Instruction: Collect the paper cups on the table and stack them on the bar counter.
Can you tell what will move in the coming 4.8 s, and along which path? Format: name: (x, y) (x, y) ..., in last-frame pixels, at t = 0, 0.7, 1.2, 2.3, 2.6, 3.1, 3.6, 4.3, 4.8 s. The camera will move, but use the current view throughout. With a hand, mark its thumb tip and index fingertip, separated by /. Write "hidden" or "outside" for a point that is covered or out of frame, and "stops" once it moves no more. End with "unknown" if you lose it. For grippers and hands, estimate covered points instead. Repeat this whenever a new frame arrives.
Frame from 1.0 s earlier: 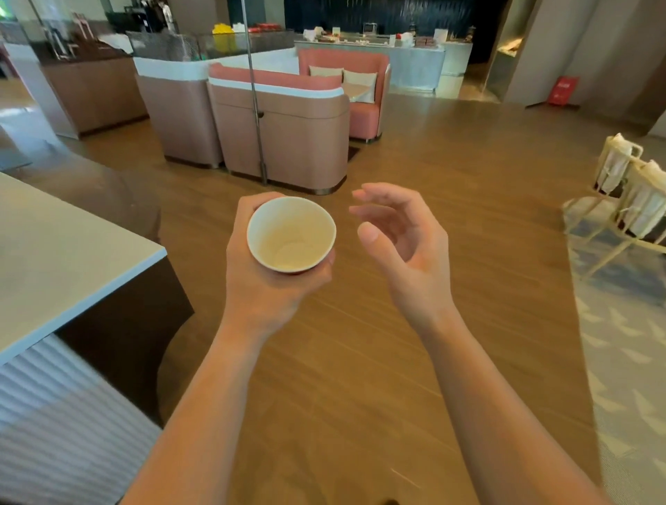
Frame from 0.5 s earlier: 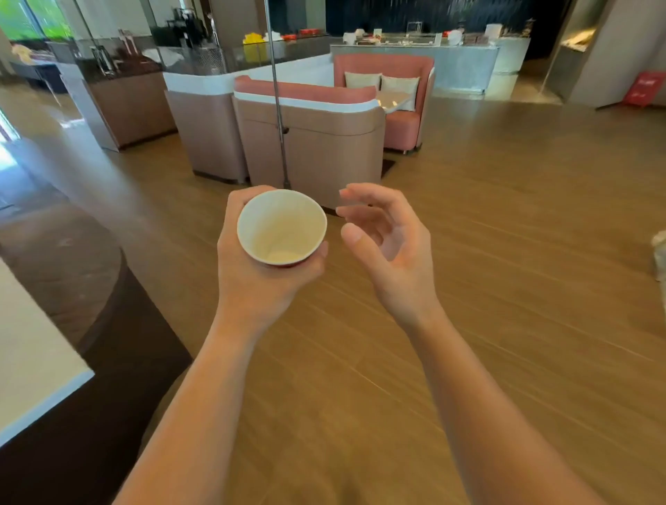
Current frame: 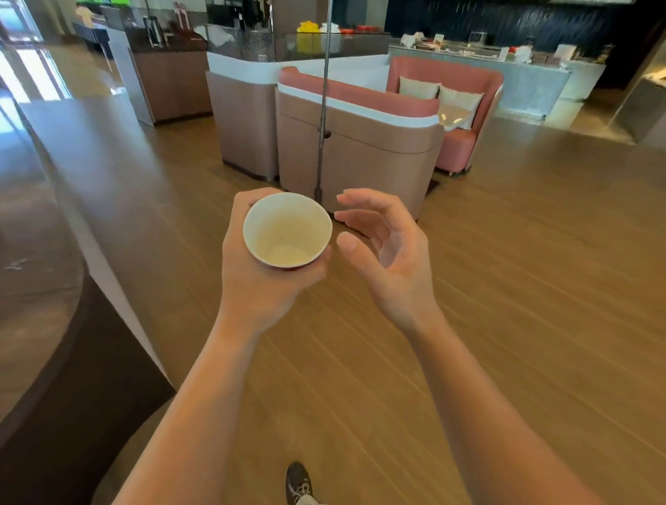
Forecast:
single red paper cup: (287, 233) (254, 107) (253, 68) (195, 42) (192, 32) (172, 36) (157, 31) (154, 21) (161, 19)
left hand: (332, 248)/(283, 197) (277, 109)/(254, 82) (272, 67)/(253, 48) (208, 41)/(194, 29) (203, 31)/(190, 20) (182, 35)/(170, 25) (166, 31)/(155, 22) (163, 20)/(153, 14) (165, 16)/(159, 12)
right hand: (342, 226)/(350, 194) (286, 86)/(288, 79) (278, 52)/(278, 48) (211, 31)/(211, 29) (207, 21)/(207, 19) (182, 23)/(182, 23) (167, 17)/(167, 19) (166, 15)/(166, 15) (169, 13)/(171, 14)

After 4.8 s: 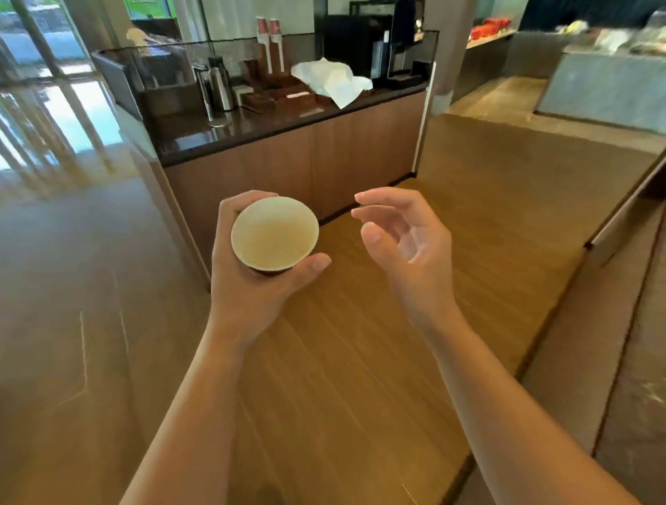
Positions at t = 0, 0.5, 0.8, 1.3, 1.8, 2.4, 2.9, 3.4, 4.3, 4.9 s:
single red paper cup: (275, 237) (438, 158) (567, 138) outside outside outside outside stops
left hand: (320, 250)/(270, 197) (467, 164)/(450, 136) (593, 145)/(582, 118) outside outside outside outside outside outside outside
right hand: (372, 219)/(367, 197) (492, 152)/(494, 149) (628, 138)/(638, 134) outside outside outside outside outside outside outside

